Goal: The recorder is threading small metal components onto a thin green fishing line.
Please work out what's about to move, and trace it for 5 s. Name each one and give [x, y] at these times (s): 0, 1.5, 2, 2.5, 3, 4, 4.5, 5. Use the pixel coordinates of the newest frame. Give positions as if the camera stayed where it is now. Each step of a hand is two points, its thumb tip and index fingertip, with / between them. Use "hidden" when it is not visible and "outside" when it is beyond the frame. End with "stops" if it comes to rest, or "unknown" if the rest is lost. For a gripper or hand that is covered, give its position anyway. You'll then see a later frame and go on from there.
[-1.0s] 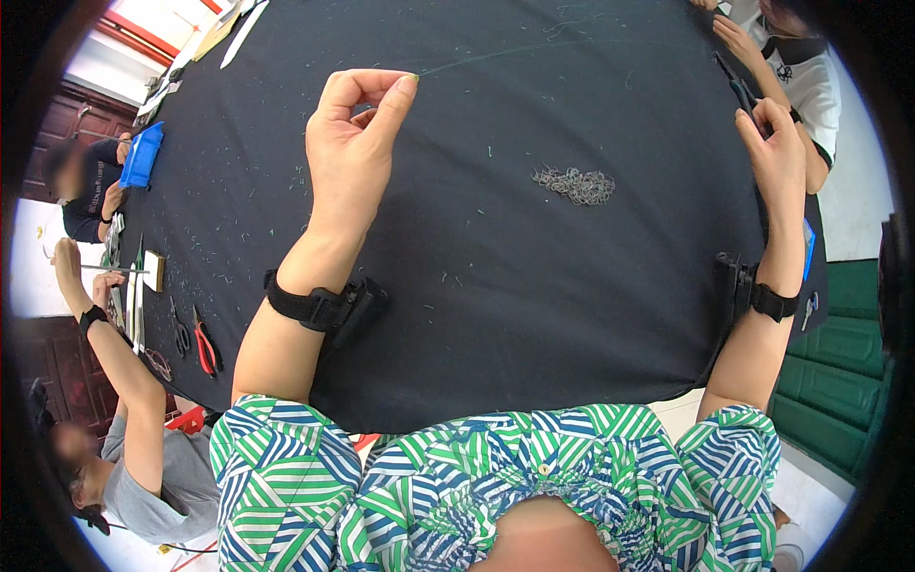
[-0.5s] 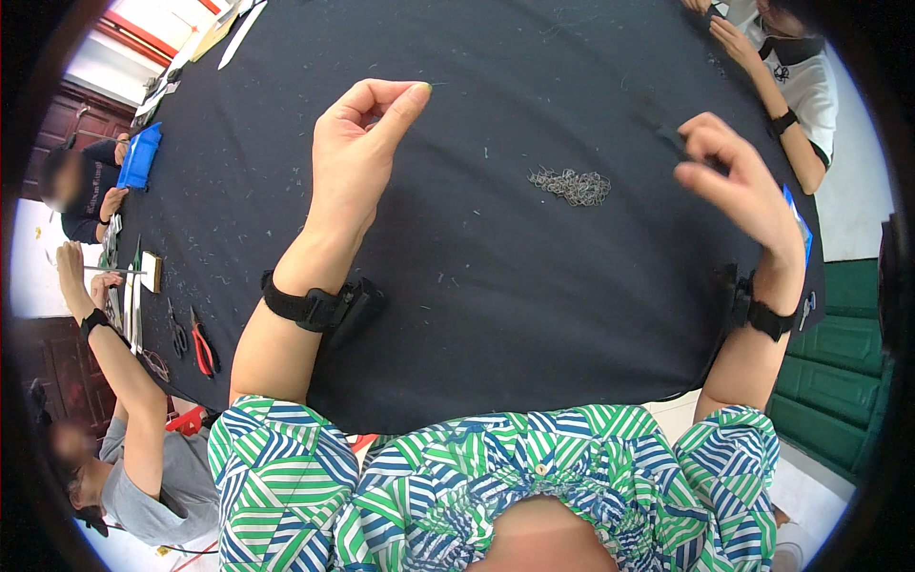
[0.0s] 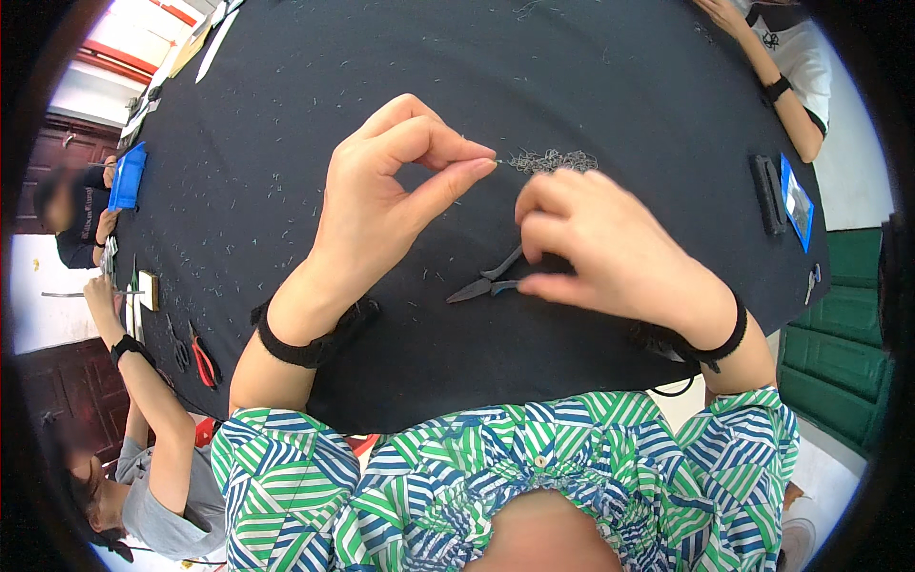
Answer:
thin green fishing line with hook: [510, 163] [506, 106] [478, 128] [477, 134] [229, 195] hidden hidden hidden
left hand: [479, 167]/[476, 161] [404, 137]/[399, 138] [409, 109]/[408, 95] [437, 117]/[427, 114] [180, 213]/[182, 216] [113, 273]/[111, 255] [120, 254]/[118, 246] [197, 228]/[200, 219]
right hand: [540, 271]/[551, 244] [615, 101]/[615, 103] [591, 89]/[591, 91] [566, 116]/[567, 110] [610, 67]/[610, 54] [607, 89]/[603, 75] [609, 93]/[610, 88] [609, 97]/[605, 82]

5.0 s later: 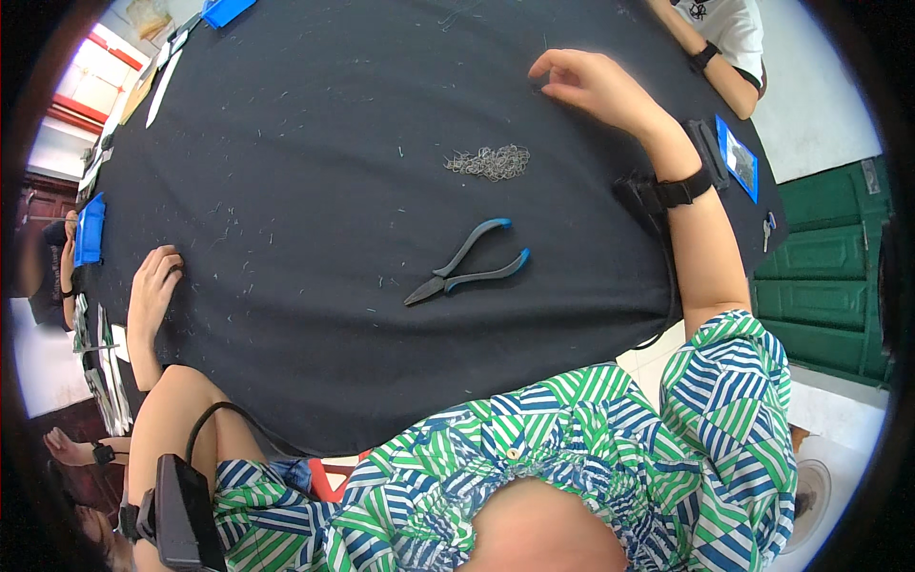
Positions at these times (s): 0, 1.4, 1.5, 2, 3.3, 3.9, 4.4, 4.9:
thin green fishing line with hook: [536, 86] [470, 151] [471, 152] [433, 141] [424, 167] [459, 165] hidden hidden
left hand: [169, 271]/[171, 262] [464, 161]/[464, 142] [464, 162]/[465, 144] [329, 72]/[350, 67] [368, 118]/[364, 98] [442, 163]/[437, 167] [452, 162]/[446, 168] [427, 168]/[421, 174]
right hand: [551, 88]/[545, 75] [484, 144]/[471, 164] [484, 144]/[471, 165] [465, 160]/[462, 162] [481, 172]/[486, 170] [481, 187]/[485, 177] [616, 481]/[627, 461] [645, 480]/[643, 466]

